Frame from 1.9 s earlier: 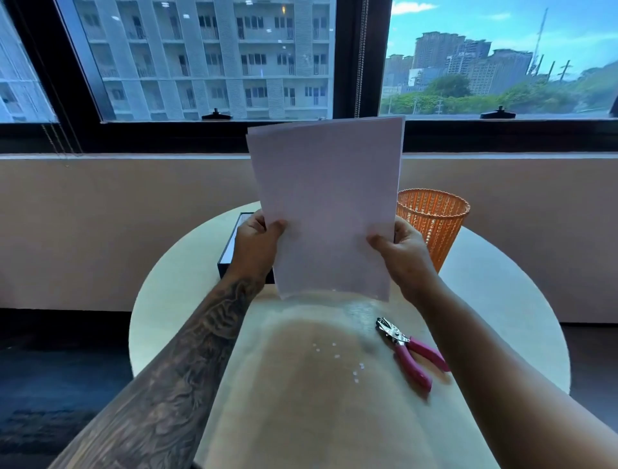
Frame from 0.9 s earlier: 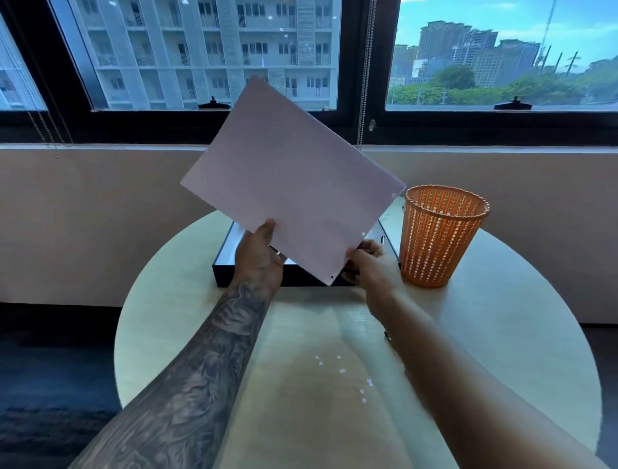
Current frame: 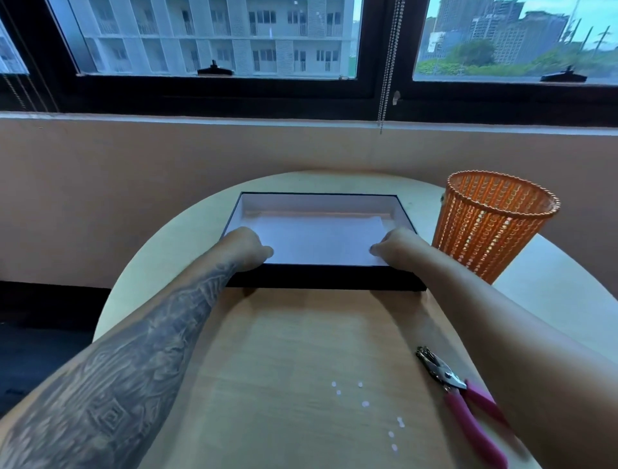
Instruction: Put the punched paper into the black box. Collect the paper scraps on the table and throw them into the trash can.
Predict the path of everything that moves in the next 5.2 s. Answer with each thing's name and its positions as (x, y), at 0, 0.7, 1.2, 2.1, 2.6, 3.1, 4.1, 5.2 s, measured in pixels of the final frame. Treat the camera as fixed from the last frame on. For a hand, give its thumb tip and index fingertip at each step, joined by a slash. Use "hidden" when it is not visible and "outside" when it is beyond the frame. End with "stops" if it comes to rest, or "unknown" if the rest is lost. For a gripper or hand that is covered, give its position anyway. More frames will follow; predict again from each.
bunch of small white paper scraps: (368, 406) (368, 406) (368, 406) (368, 406) (368, 406) (375, 408) (377, 419) (415, 356)
left hand: (269, 248)/(256, 258) (301, 276)/(299, 259) (342, 409)/(349, 397) (344, 423)/(365, 420) (344, 426)/(363, 428) (336, 422)/(361, 418) (345, 413)/(354, 400) (347, 393)/(358, 381)
right hand: (372, 249)/(383, 252) (361, 304)/(356, 299) (389, 424)/(364, 421) (423, 431)/(400, 435) (407, 426)/(397, 419) (410, 437)/(373, 419) (386, 446)/(378, 435) (428, 371)/(431, 381)

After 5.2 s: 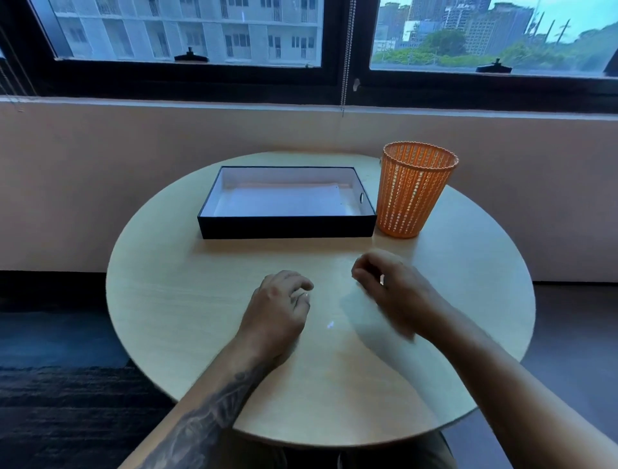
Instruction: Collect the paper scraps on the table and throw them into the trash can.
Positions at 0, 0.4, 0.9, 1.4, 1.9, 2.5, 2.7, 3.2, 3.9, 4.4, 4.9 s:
bunch of small white paper scraps: (354, 273) (407, 167) (423, 150) (420, 155) hidden hidden hidden hidden hidden hidden hidden
small white paper scrap: (330, 325) (330, 325) (330, 325) (330, 325) (330, 325) (330, 325) (330, 325) (330, 325) hidden hidden (363, 257)
left hand: (304, 295)/(312, 289) (367, 182)/(370, 177) (398, 168)/(404, 166) (399, 169)/(404, 168) (396, 170)/(405, 165) (365, 196)/(369, 185) (340, 236)/(342, 231) (319, 288)/(322, 280) (319, 285)/(321, 277) (319, 285)/(321, 277) (324, 267)/(327, 263)
right hand: (356, 271)/(358, 277) (407, 165)/(407, 171) (422, 145)/(419, 150) (423, 149)/(418, 157) (420, 163)/(417, 162) (409, 162)/(408, 160) (370, 218)/(367, 217) (332, 317)/(330, 318) (326, 316)/(331, 319) (335, 314)/(340, 321) (364, 254)/(364, 263)

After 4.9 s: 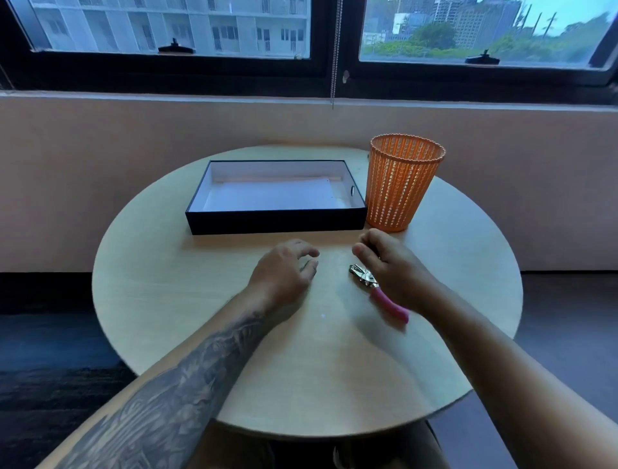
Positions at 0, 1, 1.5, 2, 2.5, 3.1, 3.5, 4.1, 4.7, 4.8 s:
small white paper scrap: (354, 249) (412, 137) (407, 145) hidden hidden hidden hidden hidden hidden hidden
tiny white paper dot: hidden (323, 316) (323, 316) (323, 316) (323, 316) (323, 316) hidden hidden (367, 236) (383, 207)
left hand: (315, 259)/(319, 255) (388, 160)/(393, 163) (387, 161)/(395, 157) (387, 160)/(396, 155) (370, 183)/(376, 158) (313, 270)/(316, 264) (312, 270)/(316, 265) (314, 266)/(318, 261) (317, 250)/(321, 247) (328, 227)/(332, 222)
right hand: (355, 246)/(355, 255) (413, 132)/(409, 140) (415, 136)/(406, 146) (414, 140)/(405, 137) (402, 146)/(396, 138) (324, 315)/(323, 311) (321, 308)/(325, 314) (336, 289)/(338, 299) (366, 238)/(366, 248) (382, 206)/(379, 215)

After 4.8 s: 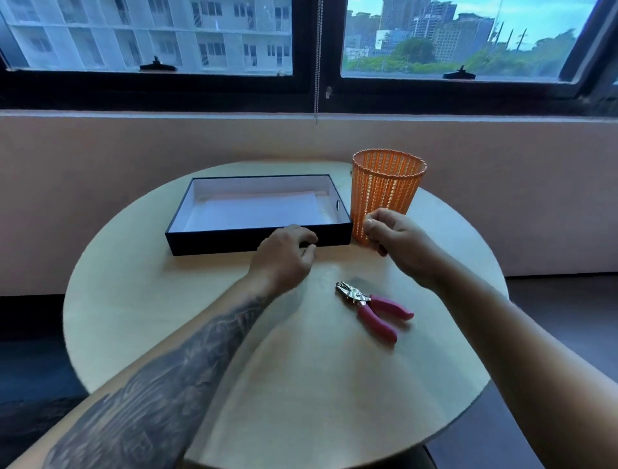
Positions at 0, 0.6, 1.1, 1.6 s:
tiny white paper dot: (366, 224) (399, 151) (393, 155) hidden
left hand: (313, 245)/(317, 240) (376, 173)/(378, 172) (379, 176)/(381, 172) (380, 177)/(381, 172)
right hand: (366, 224)/(362, 233) (397, 146)/(394, 155) (394, 151)/(391, 160) (391, 170)/(382, 165)

